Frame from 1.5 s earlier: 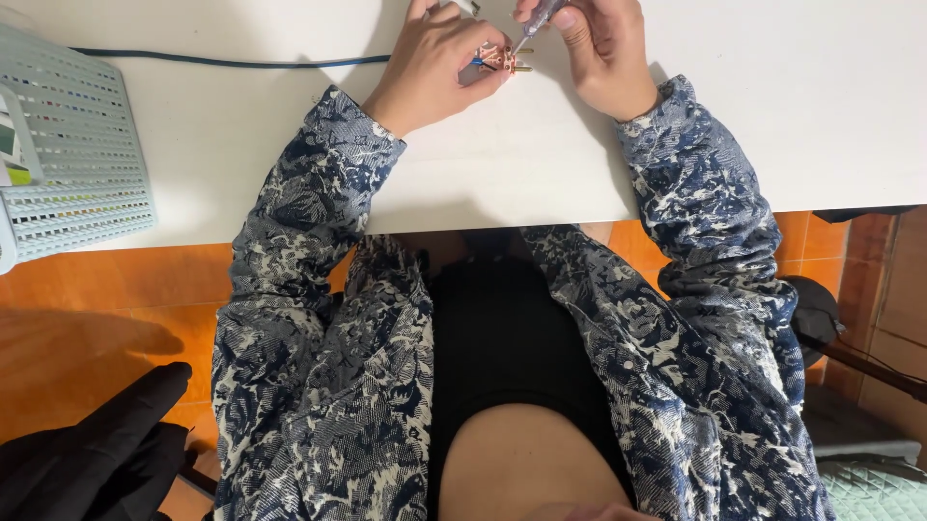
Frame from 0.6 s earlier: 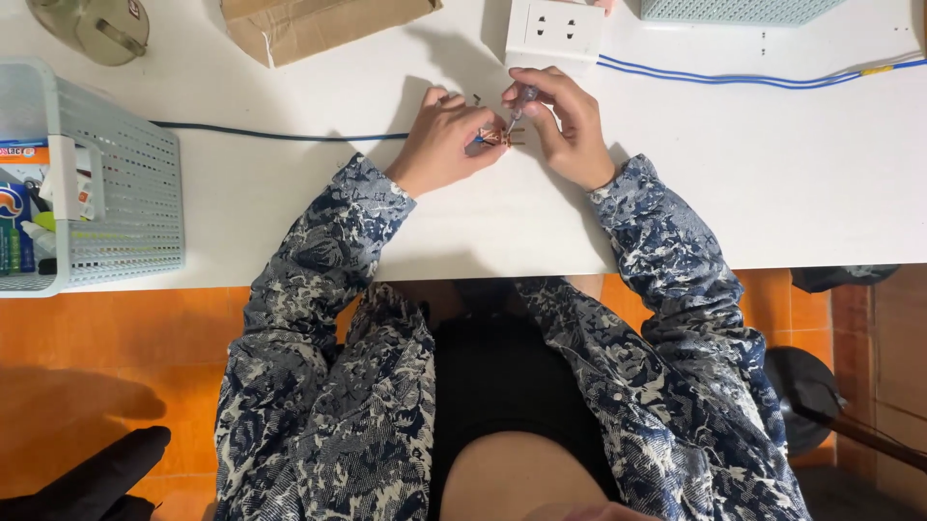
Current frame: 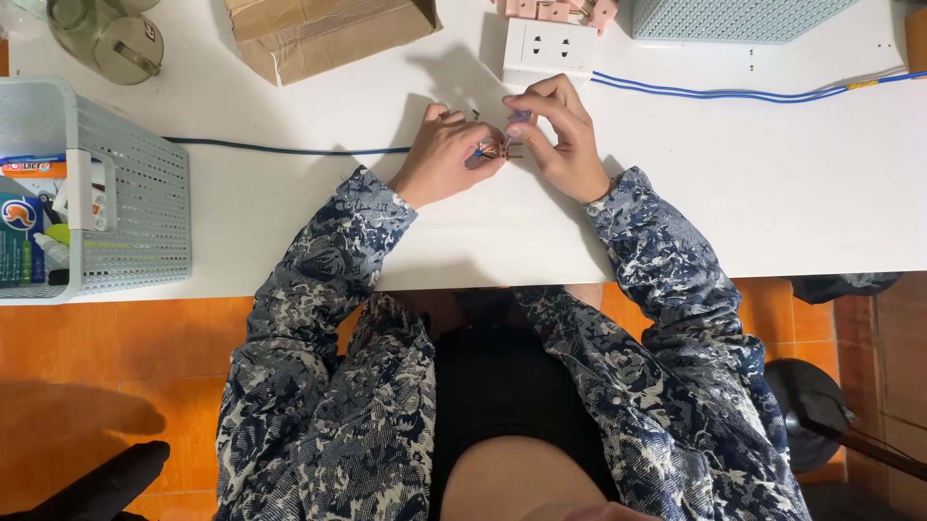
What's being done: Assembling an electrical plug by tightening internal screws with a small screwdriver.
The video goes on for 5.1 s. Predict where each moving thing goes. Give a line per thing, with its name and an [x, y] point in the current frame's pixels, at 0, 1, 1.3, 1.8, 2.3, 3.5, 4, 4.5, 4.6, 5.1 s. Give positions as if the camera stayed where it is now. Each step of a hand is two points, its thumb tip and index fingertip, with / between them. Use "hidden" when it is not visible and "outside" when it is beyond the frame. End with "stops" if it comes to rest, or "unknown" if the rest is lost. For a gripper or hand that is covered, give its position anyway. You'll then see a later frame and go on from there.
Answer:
small clear-handled screwdriver: [517, 122] [517, 123] [515, 123] [518, 121] [550, 92] hidden [517, 111] [520, 101] stops
left hand: [506, 158]/[498, 149] [507, 159]/[496, 149] [506, 159]/[496, 150] [507, 158]/[490, 152] [466, 118]/[464, 106] [499, 147]/[489, 141] stops
right hand: [514, 125]/[508, 100] [511, 131]/[508, 103] [515, 129]/[511, 99] [513, 130]/[513, 100] [554, 94]/[571, 63] unknown

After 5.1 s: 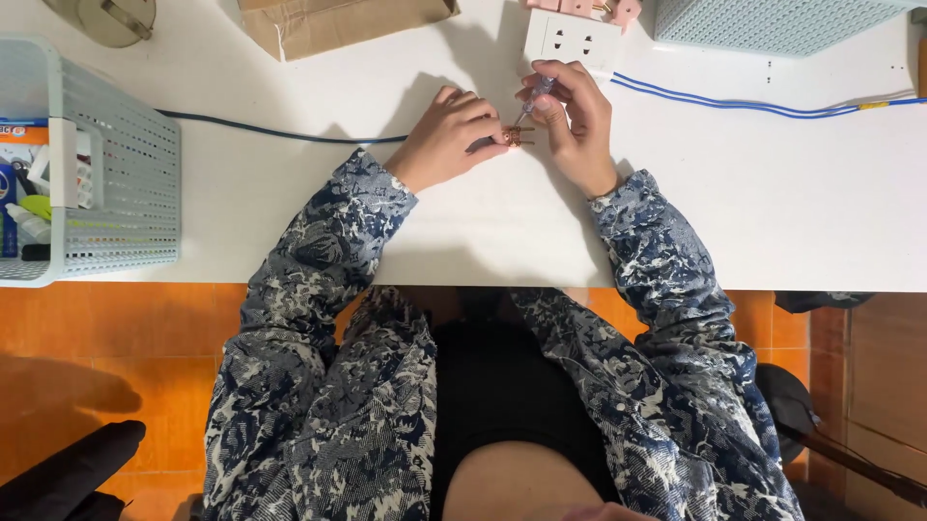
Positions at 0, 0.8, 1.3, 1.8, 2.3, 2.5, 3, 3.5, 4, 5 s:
right hand: [542, 96]/[537, 69] [541, 97]/[535, 66] [529, 99]/[529, 67] [529, 97]/[530, 70] [535, 96]/[532, 62] [527, 98]/[528, 70] [541, 94]/[540, 57] [523, 102]/[527, 72] [543, 89]/[528, 86] [541, 107]/[525, 93]

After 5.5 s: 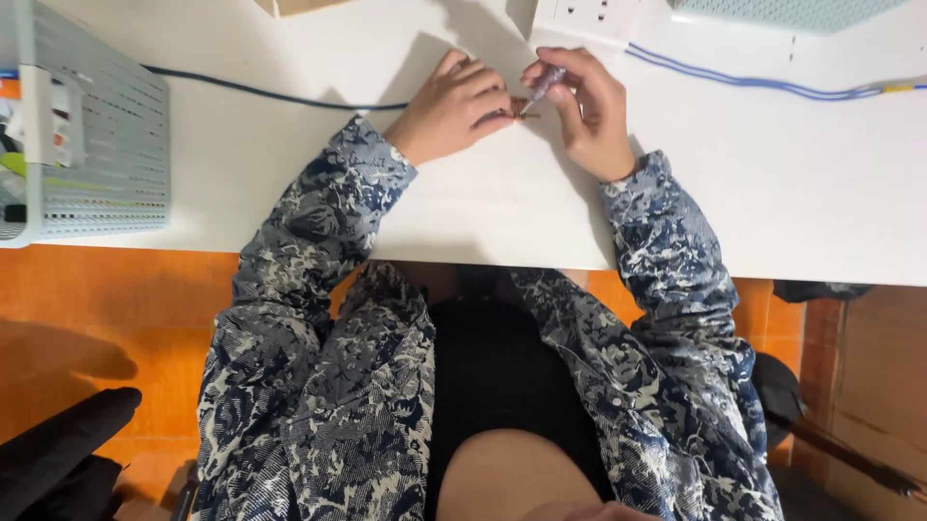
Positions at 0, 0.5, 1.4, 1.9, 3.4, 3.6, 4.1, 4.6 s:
small clear-handled screwdriver: [543, 87] [545, 86] [549, 83] [543, 84] [544, 86] [541, 90] [543, 89] [570, 81]

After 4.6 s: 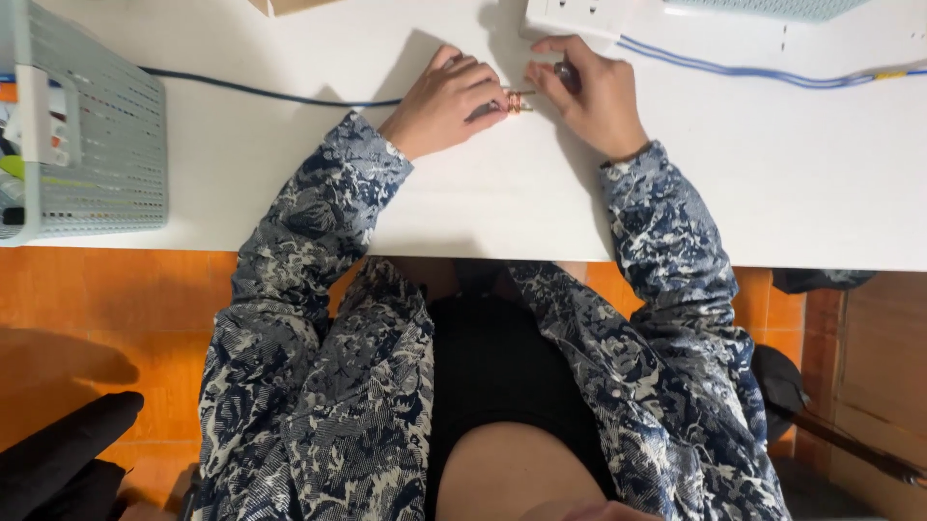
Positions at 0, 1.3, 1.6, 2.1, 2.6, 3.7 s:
small clear-handled screwdriver: [563, 72] [542, 93] [537, 91] [537, 90] [541, 94] [547, 99]
left hand: [506, 118]/[504, 105] [505, 110]/[504, 83] [505, 111]/[503, 83] [504, 113]/[506, 83] [506, 113]/[509, 84] [497, 99]/[503, 85]
right hand: [532, 69]/[537, 48] [513, 92]/[521, 83] [508, 95]/[522, 81] [510, 92]/[521, 82] [516, 92]/[522, 81] [507, 120]/[515, 83]

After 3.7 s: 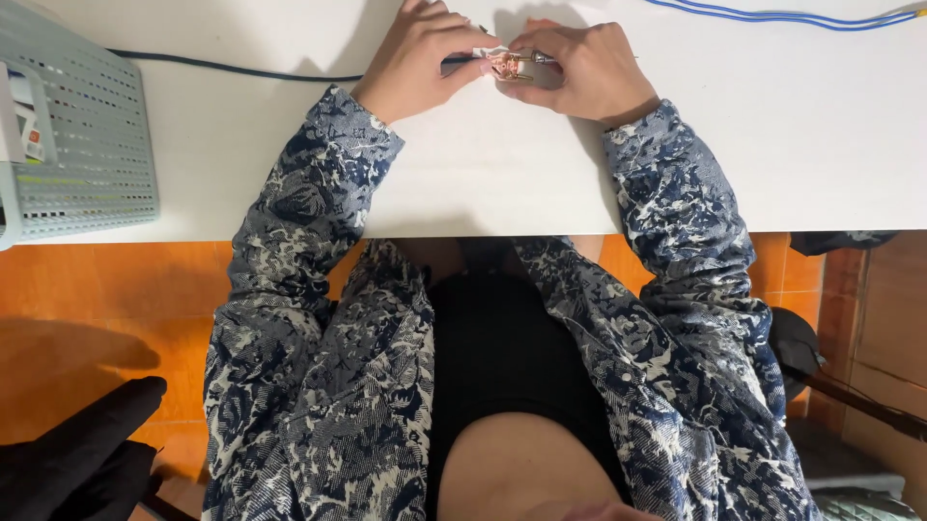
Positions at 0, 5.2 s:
dark blue power cable: [253, 72] [250, 51]
left hand: [492, 62]/[498, 47] [514, 68]/[511, 34]

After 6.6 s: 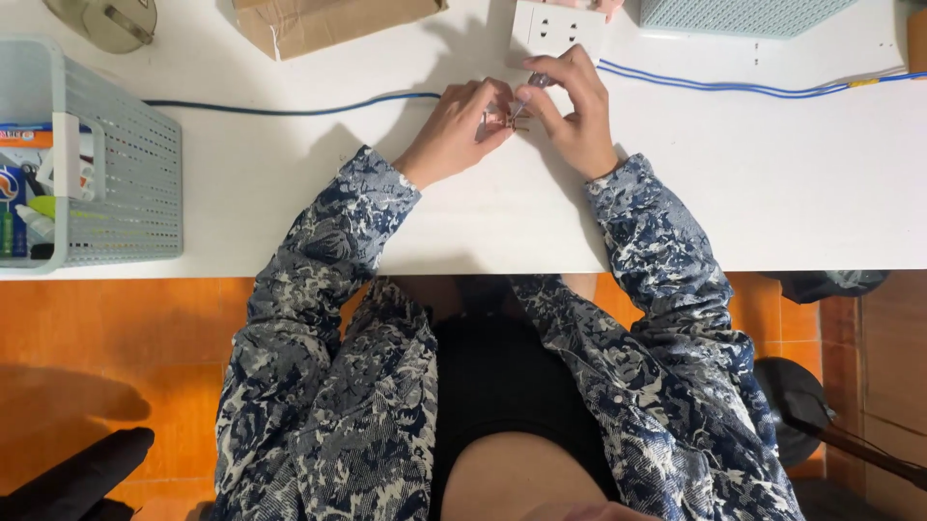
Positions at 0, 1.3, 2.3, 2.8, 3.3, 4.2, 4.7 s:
small clear-handled screwdriver: [533, 85] [570, 100] [548, 113] [539, 122] [543, 119] stops
pink plug cover: hidden [519, 93] [507, 103] [504, 118] [504, 121] [505, 121] [510, 115]
left hand: [511, 129]/[507, 104] [503, 113]/[491, 77] unknown
right hand: [525, 87]/[527, 60] [523, 102]/[537, 76] [507, 117]/[510, 86] [504, 130]/[504, 105] [507, 135]/[509, 101] [507, 138]/[511, 111] [507, 130]/[516, 104]

